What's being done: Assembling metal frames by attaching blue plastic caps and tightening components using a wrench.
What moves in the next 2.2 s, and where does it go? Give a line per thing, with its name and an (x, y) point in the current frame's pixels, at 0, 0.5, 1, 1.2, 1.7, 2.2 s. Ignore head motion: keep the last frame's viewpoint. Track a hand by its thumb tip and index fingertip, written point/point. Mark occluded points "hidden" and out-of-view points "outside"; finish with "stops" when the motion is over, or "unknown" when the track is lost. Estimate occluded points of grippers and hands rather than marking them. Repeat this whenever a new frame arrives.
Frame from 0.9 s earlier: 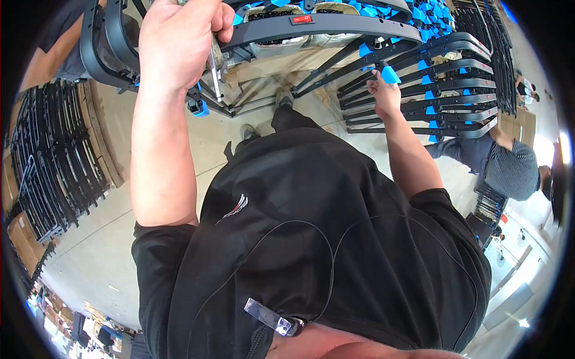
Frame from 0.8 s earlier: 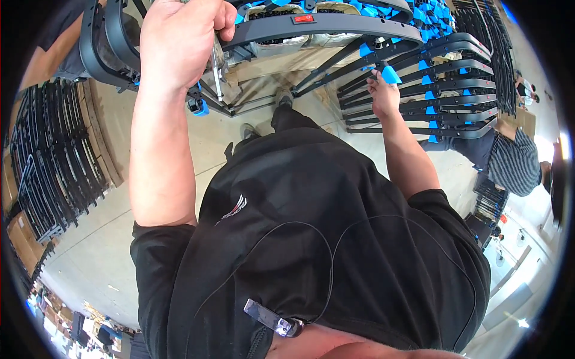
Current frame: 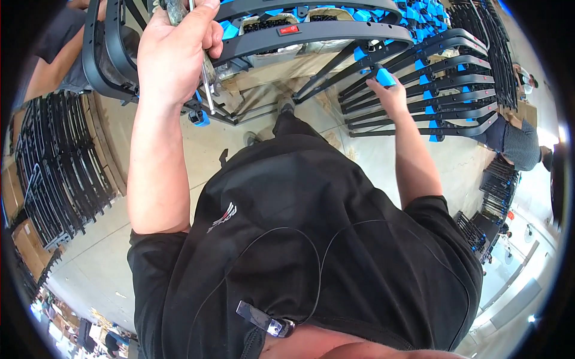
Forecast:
wrench and yellow-black T-handle driver bunch: (196, 45) (198, 24) (192, 21) (190, 17) (320, 61) (365, 60)
blue and black plastic cap: (384, 77) (370, 73) (365, 68) (363, 76) (364, 72) (383, 75)
left hand: (214, 2)/(213, 8) (216, 4)/(214, 8) (207, 3)/(204, 8) (205, 3)/(203, 8) (332, 74)/(330, 74) (366, 71)/(364, 72)
right hand: (371, 81)/(377, 80) (357, 77)/(362, 84) (356, 64)/(368, 67) (362, 74)/(369, 80) (355, 75)/(357, 72) (369, 74)/(364, 84)

